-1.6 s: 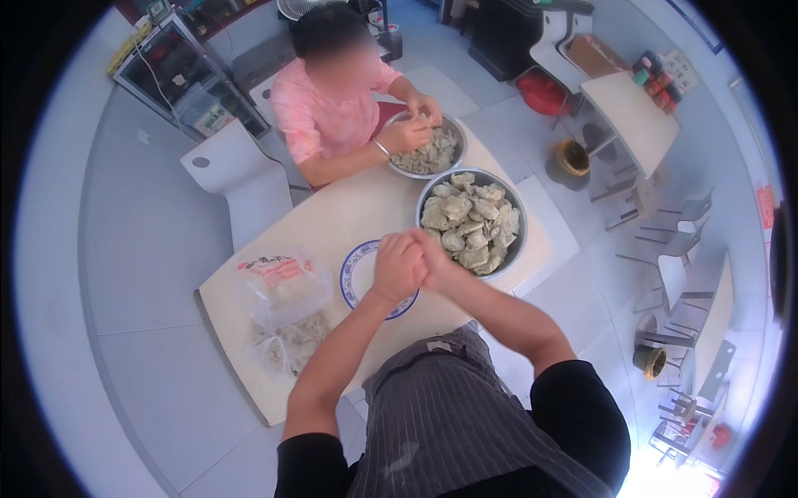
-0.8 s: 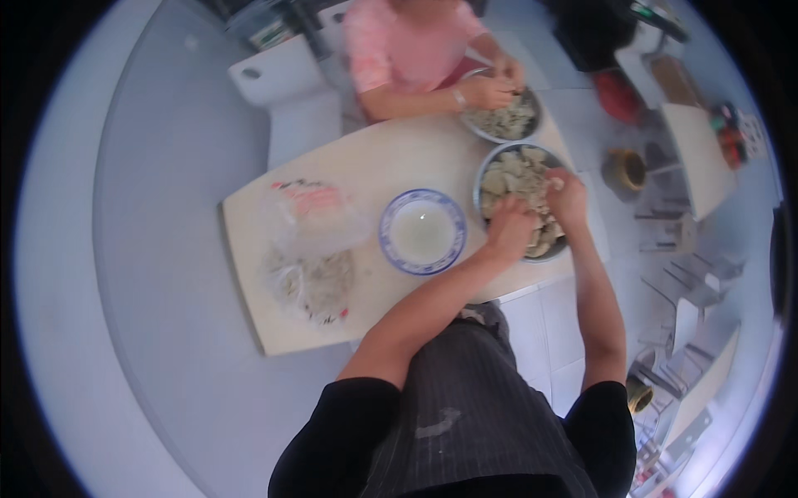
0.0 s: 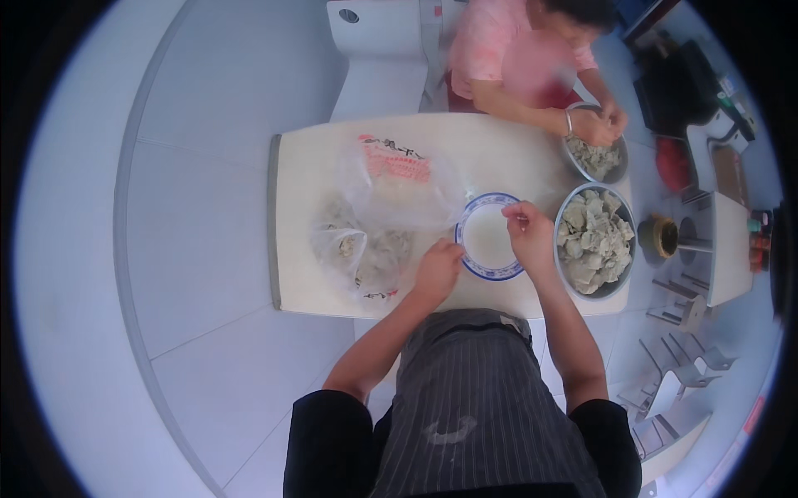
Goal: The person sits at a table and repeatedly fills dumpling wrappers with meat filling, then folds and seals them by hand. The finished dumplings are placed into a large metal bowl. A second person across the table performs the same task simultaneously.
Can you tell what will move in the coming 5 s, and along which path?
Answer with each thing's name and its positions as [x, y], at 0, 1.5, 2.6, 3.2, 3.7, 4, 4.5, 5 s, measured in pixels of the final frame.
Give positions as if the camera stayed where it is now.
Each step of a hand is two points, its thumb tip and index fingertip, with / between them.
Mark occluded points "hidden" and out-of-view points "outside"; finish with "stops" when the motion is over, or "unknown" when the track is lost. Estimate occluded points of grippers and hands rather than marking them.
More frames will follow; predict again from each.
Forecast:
empty printed plastic bag: [399, 178] [413, 181] [402, 172] [406, 176] [407, 172] [405, 174] [425, 180] [422, 191]
left hand: [455, 259]/[457, 259] [384, 174]/[383, 167] [361, 174]/[365, 170] [577, 230]/[581, 228] [588, 263]/[594, 266] [599, 272]/[607, 274] [406, 160]/[402, 142] [405, 195]/[405, 174]
right hand: [511, 218]/[505, 211] [453, 189]/[442, 177] [452, 183]/[443, 168] [445, 195]/[442, 179] [471, 192]/[474, 177] [479, 193]/[484, 178] [474, 195]/[474, 184] [419, 171]/[411, 172]

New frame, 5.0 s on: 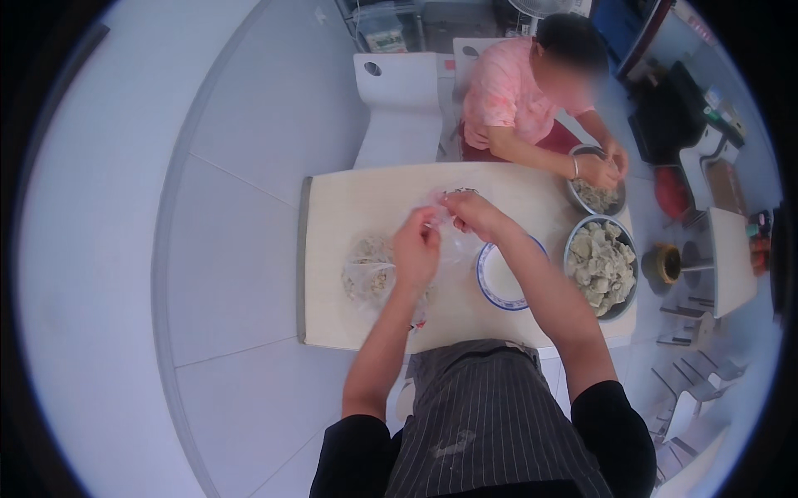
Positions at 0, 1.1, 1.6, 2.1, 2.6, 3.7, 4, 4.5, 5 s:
empty printed plastic bag: [446, 228] [490, 255] [458, 253] [447, 256] [446, 255] [463, 270] [470, 273] [479, 277] [424, 220]
left hand: [433, 230]/[433, 212] [441, 217]/[443, 216] [443, 195]/[440, 193] [473, 193]/[465, 188] [500, 199]/[489, 192] [522, 221]/[526, 213] [513, 229]/[525, 220] [476, 238]/[481, 226] [358, 227]/[353, 214]
right hand: [444, 210]/[436, 212] [568, 293]/[565, 289] [538, 307]/[538, 298] [516, 313]/[519, 301] [508, 313]/[511, 302] [514, 313]/[513, 300] [514, 315]/[514, 302] [529, 308]/[530, 301] [427, 208]/[423, 204]

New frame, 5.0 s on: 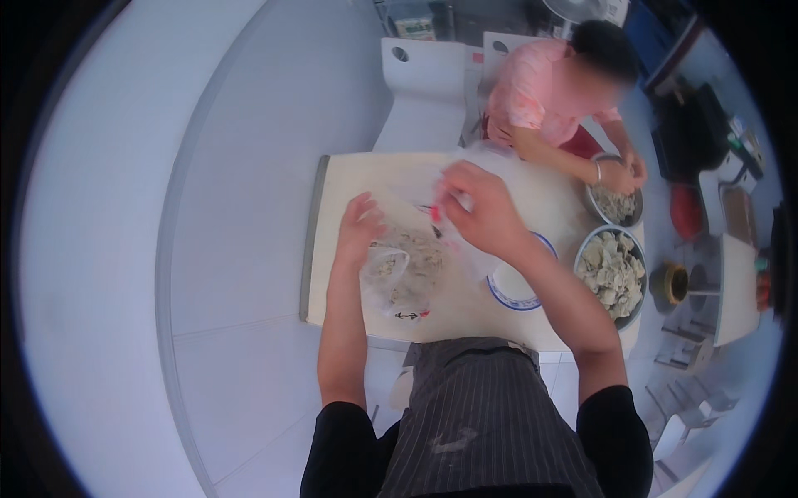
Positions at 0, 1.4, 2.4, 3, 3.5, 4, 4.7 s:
empty printed plastic bag: [443, 212] [344, 235] stops
plastic bag filled with food: [405, 271] [406, 263] [489, 205] [496, 201] stops
blue and white ceramic bowl: [517, 276] [521, 272] [495, 294] [448, 293] [446, 282] stops
left hand: [374, 211]/[370, 198] [403, 261]/[394, 251] [495, 156]/[495, 155] [509, 181]/[516, 162] [502, 299]/[532, 285] [493, 312]/[515, 276] [488, 326]/[491, 302]
right hand: [448, 200]/[445, 196] [530, 303]/[535, 288] [510, 317]/[511, 297] [466, 309]/[463, 288] [520, 385]/[519, 382] [419, 387]/[412, 389] [485, 411]/[484, 412]

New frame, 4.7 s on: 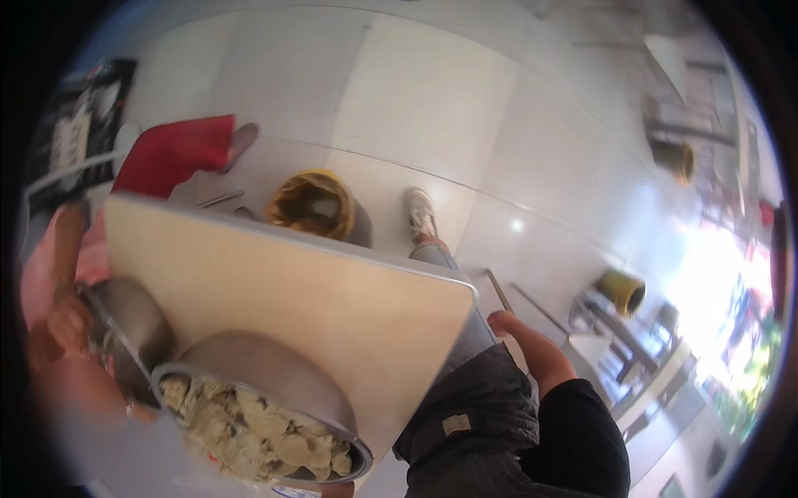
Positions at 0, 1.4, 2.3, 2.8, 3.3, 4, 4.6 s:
pale dumpling wrapper piece: hidden [210, 418] [185, 436] [187, 440] [190, 431] [195, 416] [203, 438]
left hand: [339, 446]/[315, 429] [220, 414]/[194, 407] [194, 445]/[188, 440] [202, 444]/[190, 435] [201, 439]/[188, 435] [202, 431]/[200, 434] [206, 442]/[203, 441]
right hand: [492, 336]/[494, 335] [231, 422]/[192, 428] [198, 443]/[164, 427] [204, 443]/[187, 440] [201, 428]/[189, 421] [217, 432]/[199, 423] [202, 433]/[192, 430]

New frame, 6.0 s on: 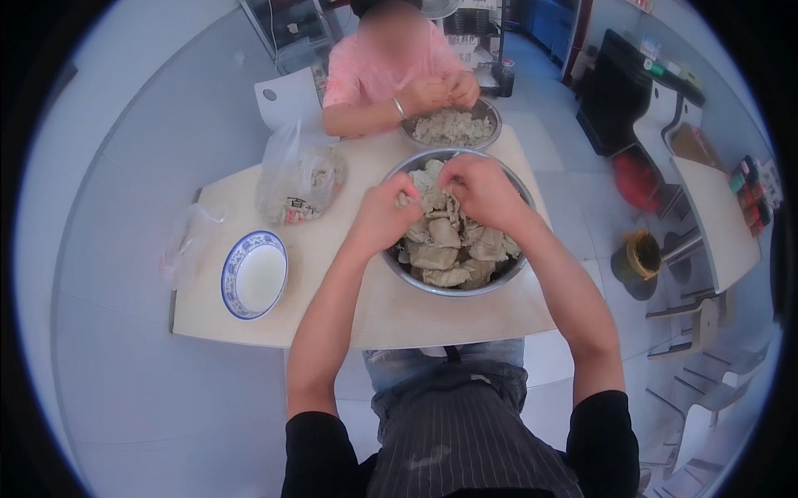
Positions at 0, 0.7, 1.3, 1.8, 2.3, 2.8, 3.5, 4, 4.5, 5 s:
pale dumpling wrapper piece: [443, 232] [427, 191] [444, 187] [436, 185] [435, 186] [451, 184] [431, 180] [404, 182] [427, 176] hidden
left hand: [418, 213]/[412, 204] [417, 199]/[413, 187] [440, 189]/[434, 185] [425, 185]/[422, 178] [432, 190]/[425, 187] [414, 184]/[407, 179] [424, 188]/[420, 184] [424, 186]/[420, 182] [424, 182]/[417, 180] [427, 215]/[421, 194]
right hand: [451, 188]/[445, 176] [433, 202]/[435, 184] [442, 191]/[443, 182] [445, 196]/[451, 182] [443, 190]/[449, 182] [444, 187]/[448, 183] [434, 180]/[436, 180] [440, 174]/[445, 168] [435, 180]/[437, 171] [435, 201]/[433, 187]

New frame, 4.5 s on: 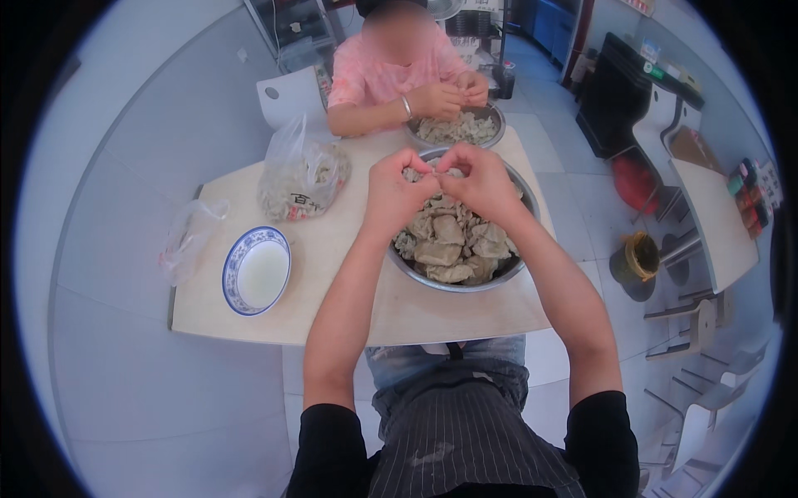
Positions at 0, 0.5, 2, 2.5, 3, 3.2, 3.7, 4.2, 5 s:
pale dumpling wrapper piece: [448, 229] [448, 229] [458, 202] [463, 198] [452, 183] [453, 183] [450, 191] [451, 203] [454, 208]
left hand: [432, 179]/[425, 177] [434, 211]/[428, 191] [445, 202]/[443, 199] [454, 201]/[447, 196] [422, 179]/[420, 174] [415, 177]/[418, 173] [438, 184]/[439, 177] [439, 207]/[438, 203] [443, 212]/[440, 205]
right hand: [443, 177]/[445, 169] [442, 197]/[440, 184] [460, 211]/[457, 193] [461, 204]/[468, 188] [465, 199]/[468, 178] [470, 203]/[470, 183] [452, 195]/[458, 184] [456, 213]/[464, 201] [453, 208]/[453, 199]

